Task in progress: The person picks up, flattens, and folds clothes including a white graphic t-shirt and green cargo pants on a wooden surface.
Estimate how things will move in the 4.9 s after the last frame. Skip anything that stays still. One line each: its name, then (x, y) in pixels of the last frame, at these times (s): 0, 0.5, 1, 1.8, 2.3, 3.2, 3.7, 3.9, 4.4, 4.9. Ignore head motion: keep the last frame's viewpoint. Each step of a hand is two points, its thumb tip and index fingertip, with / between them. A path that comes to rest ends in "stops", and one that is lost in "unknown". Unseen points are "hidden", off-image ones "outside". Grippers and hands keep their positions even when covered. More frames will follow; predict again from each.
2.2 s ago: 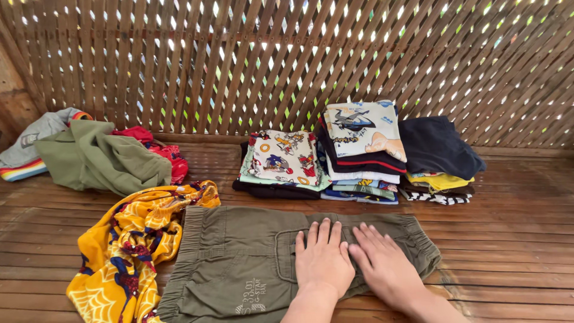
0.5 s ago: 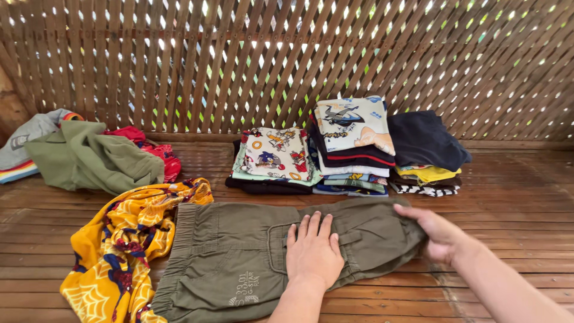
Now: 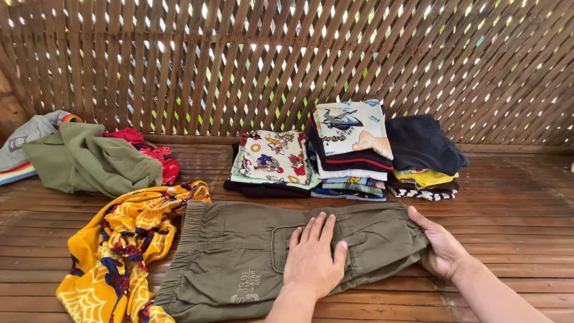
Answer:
olive green cargo pants: (285, 253) (292, 250) (289, 246) (312, 211) (346, 144) (368, 232) (340, 240) stops
left hand: (342, 244)/(329, 216) (317, 274)/(306, 230) (238, 247)/(216, 218) (220, 173)/(208, 160) (229, 123)/(228, 116) (254, 180)/(254, 174) (305, 205)/(297, 207) (299, 208)/(280, 212) (291, 217)/(276, 209) (293, 218)/(281, 216)
right hand: (412, 208)/(393, 215) (411, 208)/(396, 215) (408, 208)/(397, 214) (427, 192)/(415, 187) (487, 134)/(469, 126) (424, 145)/(415, 151) (391, 135)/(373, 147) (355, 167)/(342, 174) (303, 234)/(306, 212) (301, 243)/(299, 220)

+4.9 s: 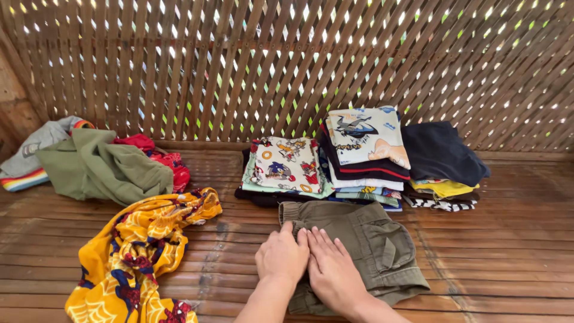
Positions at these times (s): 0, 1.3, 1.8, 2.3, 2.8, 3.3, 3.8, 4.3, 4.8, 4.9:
olive green cargo pants: (350, 256) (352, 254) (353, 254) (351, 251) (352, 255) (355, 258) (375, 220) (365, 243) (337, 276) (337, 276)
left hand: (303, 229)/(290, 226) (302, 226)/(290, 229) (304, 227)/(291, 228) (301, 226)/(288, 227) (310, 232)/(278, 228) (322, 215)/(303, 220) (324, 165)/(322, 182) (301, 203)/(287, 203) (313, 266)/(296, 231) (311, 261)/(295, 230)
right hand: (310, 255)/(309, 231) (320, 247)/(320, 225) (316, 236)/(317, 213) (329, 275)/(327, 243) (324, 252)/(322, 227) (338, 267)/(331, 245) (376, 193)/(359, 183) (411, 209)/(397, 211) (305, 246)/(300, 233) (311, 242)/(310, 237)

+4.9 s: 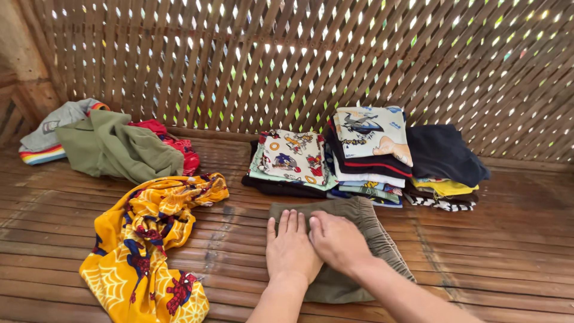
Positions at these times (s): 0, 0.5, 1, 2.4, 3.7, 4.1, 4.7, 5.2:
left hand: (313, 239)/(298, 211) (316, 226)/(298, 207) (312, 220)/(299, 204) (338, 233)/(328, 210) (319, 232)/(303, 206) (335, 251)/(326, 225) (296, 221)/(282, 214) (296, 225)/(285, 216)
right hand: (313, 221)/(313, 218) (350, 209)/(345, 203) (351, 208)/(345, 204) (347, 224)/(342, 212) (361, 223)/(371, 204) (361, 224)/(370, 205) (335, 226)/(337, 202) (328, 227)/(330, 208)

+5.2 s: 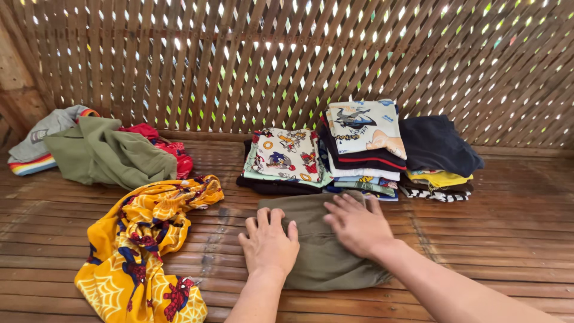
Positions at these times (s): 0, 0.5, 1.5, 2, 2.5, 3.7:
olive green cargo pants: (321, 240) (325, 254) (330, 216) (299, 139) (253, 69) (264, 144)
left hand: (292, 225)/(281, 216) (334, 235)/(331, 214) (283, 156)/(292, 164) (255, 206)/(245, 200) (244, 209)/(235, 192) (241, 194)/(232, 179)
right hand: (324, 225)/(326, 206) (344, 235)/(340, 215) (301, 205)/(302, 182) (321, 113)/(298, 112) (286, 69)/(267, 48) (282, 191)/(276, 162)

